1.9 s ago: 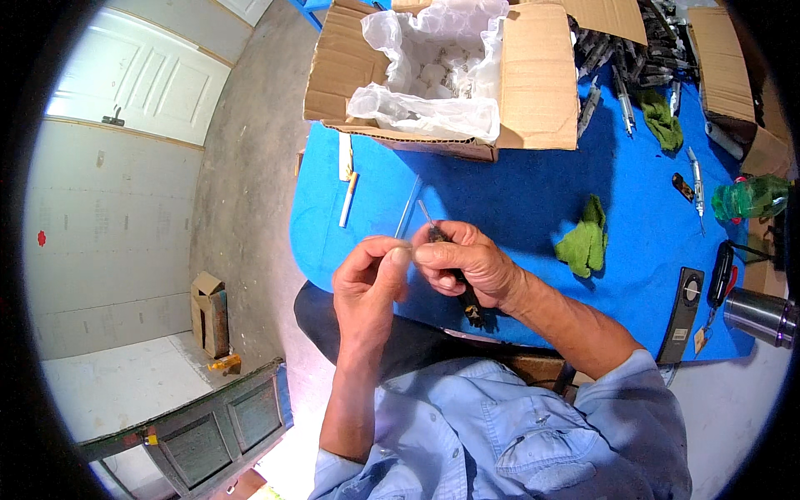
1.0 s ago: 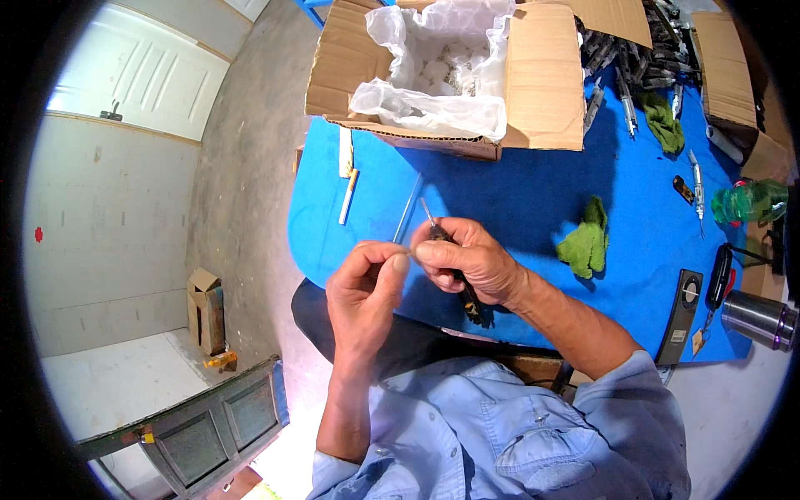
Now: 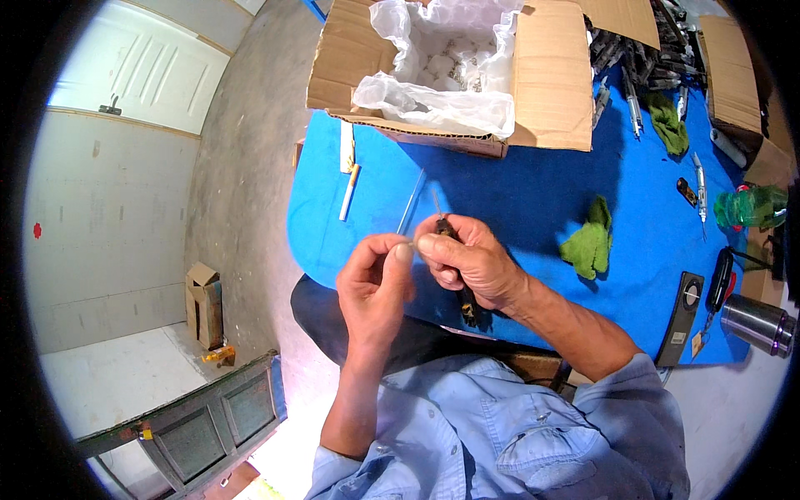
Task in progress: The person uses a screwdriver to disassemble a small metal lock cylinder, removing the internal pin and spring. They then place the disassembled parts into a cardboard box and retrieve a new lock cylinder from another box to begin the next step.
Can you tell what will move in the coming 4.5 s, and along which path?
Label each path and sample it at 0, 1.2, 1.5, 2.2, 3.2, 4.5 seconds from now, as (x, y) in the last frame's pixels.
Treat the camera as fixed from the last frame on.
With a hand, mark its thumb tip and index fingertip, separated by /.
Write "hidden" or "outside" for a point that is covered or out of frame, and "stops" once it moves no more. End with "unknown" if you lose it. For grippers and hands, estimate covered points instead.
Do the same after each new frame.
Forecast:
black cylinder housing with copper insert: (460, 278) (456, 281) (459, 282) (455, 262) (457, 270) (460, 259)
thin metal pin with brass end: (438, 205) (429, 214) (431, 214) (435, 226) (441, 213) (445, 198)
left hand: (401, 245)/(406, 247) (399, 258)/(403, 259) (401, 258)/(404, 261) (396, 254)/(398, 261) (400, 260)/(405, 260) (398, 28)/(384, 34)
right hand: (422, 240)/(417, 246) (419, 254)/(414, 259) (419, 251)/(414, 256) (412, 261)/(407, 254) (417, 258)/(419, 259) (425, 228)/(427, 234)

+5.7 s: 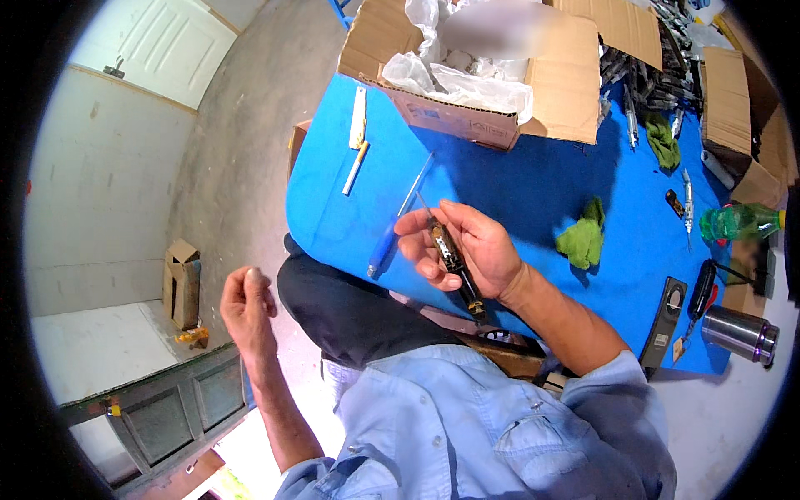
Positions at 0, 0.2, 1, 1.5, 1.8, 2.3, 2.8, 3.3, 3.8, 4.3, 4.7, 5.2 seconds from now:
black cylinder housing with copper insert: (456, 266) (453, 269) (444, 304) (396, 276) (400, 273) (398, 276) (395, 279) (404, 262) (415, 243) (424, 228) (436, 219) (432, 230)
thin metal pin with brass end: (425, 206) (422, 208) (403, 277) (355, 257) (360, 251) hidden hidden hidden (403, 261) (395, 261) (408, 271) (400, 276)
left hand: (253, 272)/(261, 274) (233, 304)/(233, 302) (385, 242)/(397, 262) (336, 232)/(357, 256) (344, 226)/(360, 250) (333, 228)/(355, 257) (338, 232)/(361, 260) (348, 239)/(367, 256) (409, 273)/(407, 282) (402, 285)/(412, 292) (391, 289)/(397, 298) (377, 281)/(403, 298)
right hand: (445, 198)/(404, 227) (445, 199)/(403, 230) (409, 245)/(387, 292) (398, 294)/(384, 291) (404, 294)/(386, 287) (408, 296)/(396, 302) (401, 295)/(397, 305) (404, 279)/(390, 279) (415, 260)/(400, 232) (416, 249)/(403, 225) (413, 240)/(409, 219) (411, 253)/(405, 232)

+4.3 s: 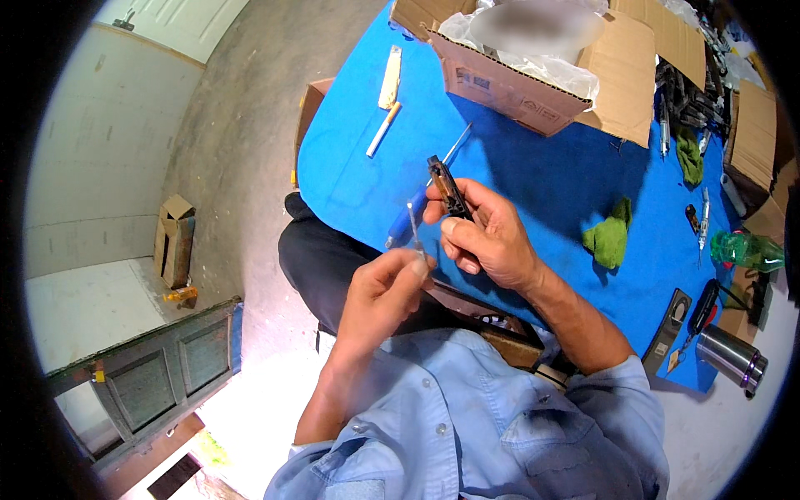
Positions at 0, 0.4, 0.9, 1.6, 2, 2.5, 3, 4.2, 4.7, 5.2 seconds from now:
black cylinder housing with copper insert: (455, 203) (468, 195) (463, 206) (468, 208) (445, 234) (464, 216) (468, 209) (463, 218) (470, 205) (496, 211)
thin metal pin with brass end: (416, 235) (430, 247) (421, 251) (414, 253) (412, 260) (413, 246) (414, 241) (425, 236) (391, 192) (351, 143)
left hand: (423, 262)/(431, 270) (410, 264)/(414, 275) (396, 255)/(420, 275) (387, 271)/(399, 272) (398, 274)/(399, 272) (277, 242)/(295, 248) (351, 253)/(346, 237) (411, 240)/(412, 240) (435, 233)/(442, 201) (347, 175)/(352, 153)
right hand: (445, 225)/(431, 197) (443, 214)/(437, 191) (438, 228)/(432, 205) (443, 230)/(436, 208) (430, 251)/(426, 245) (434, 228)/(436, 232) (437, 224)/(437, 227) (433, 232)/(436, 236) (442, 216)/(441, 216) (489, 183)/(444, 193)

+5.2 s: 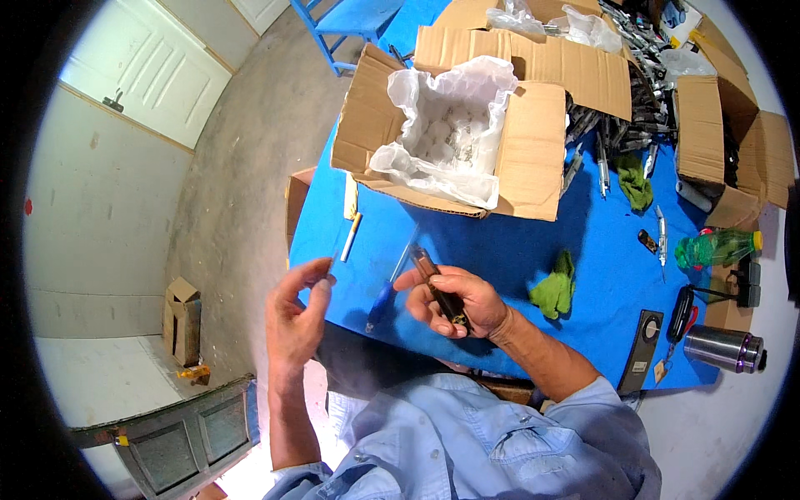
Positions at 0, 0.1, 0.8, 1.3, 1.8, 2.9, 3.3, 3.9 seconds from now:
black cylinder housing with copper insert: (444, 294) (444, 292) (408, 270) (402, 288) hidden hidden (389, 294) (443, 299)
thin metal pin with brass end: (324, 260) (317, 253) (379, 62) outside hidden hidden hidden hidden
left hand: (326, 284)/(327, 265) (314, 271)/(316, 255) (374, 37)/(375, 41) outside (543, 12)/(540, 10) outside outside (301, 293)/(297, 285)
right hand: (433, 274)/(402, 286) (436, 270)/(402, 284) (410, 277)/(392, 288) (401, 279)/(384, 291) (377, 311)/(365, 316) (370, 327)/(356, 315) (384, 295)/(379, 309) (430, 278)/(400, 299)

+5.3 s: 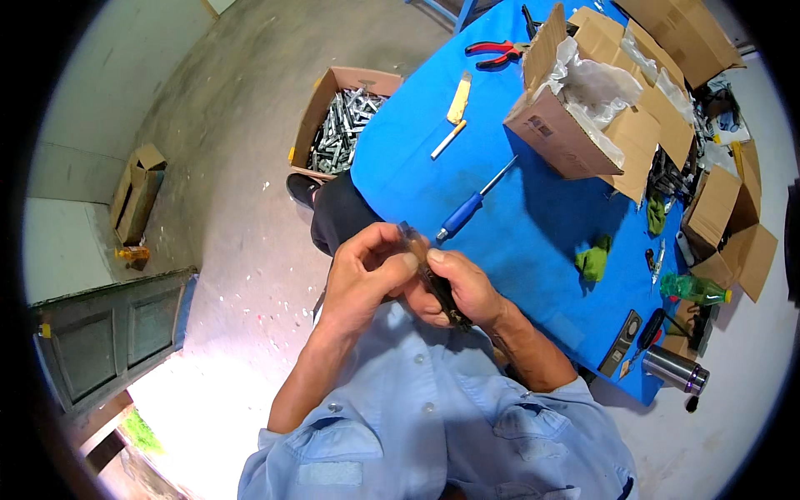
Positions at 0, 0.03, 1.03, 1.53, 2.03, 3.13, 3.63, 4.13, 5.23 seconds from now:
black cylinder housing with copper insert: (434, 278) (432, 279) (413, 243) (606, 234) hidden hidden hidden hidden hidden
open cardboard box of black parts: (731, 225) (731, 225) (731, 225) (731, 225) (731, 225) (731, 225) (731, 225) (733, 227) (783, 191)
left hand: (411, 257)/(415, 240) (408, 258)/(413, 242) (385, 228)/(395, 210) (353, 209)/(363, 211) (327, 216)/(341, 212) (303, 206)/(314, 205) (337, 186)/(330, 181) (400, 168)/(386, 149) (419, 165)/(406, 142)
right hand: (431, 248)/(434, 301) (428, 248)/(429, 300) (434, 270)/(411, 268) (601, 263)/(583, 237) (702, 237)/(683, 226) (599, 264)/(608, 253) (697, 244)/(681, 240) (712, 230)/(702, 215) (750, 247)/(742, 225)

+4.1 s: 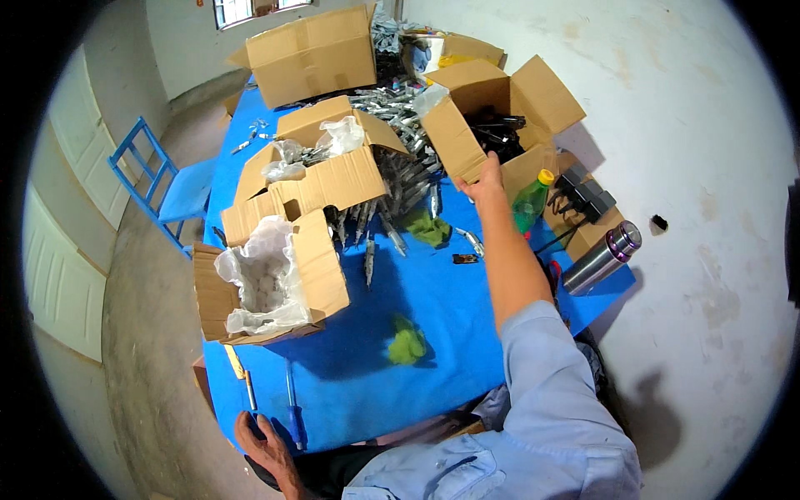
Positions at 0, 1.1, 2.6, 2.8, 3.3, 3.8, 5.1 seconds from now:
open cardboard box of black parts: (495, 122) (420, 68) outside outside outside outside outside
right hand: (489, 151)/(473, 154) (469, 156)/(447, 155) (284, 489)/(282, 473) outside/(288, 489) (292, 489)/(307, 485) (290, 486)/(312, 482) (291, 480)/(313, 479)

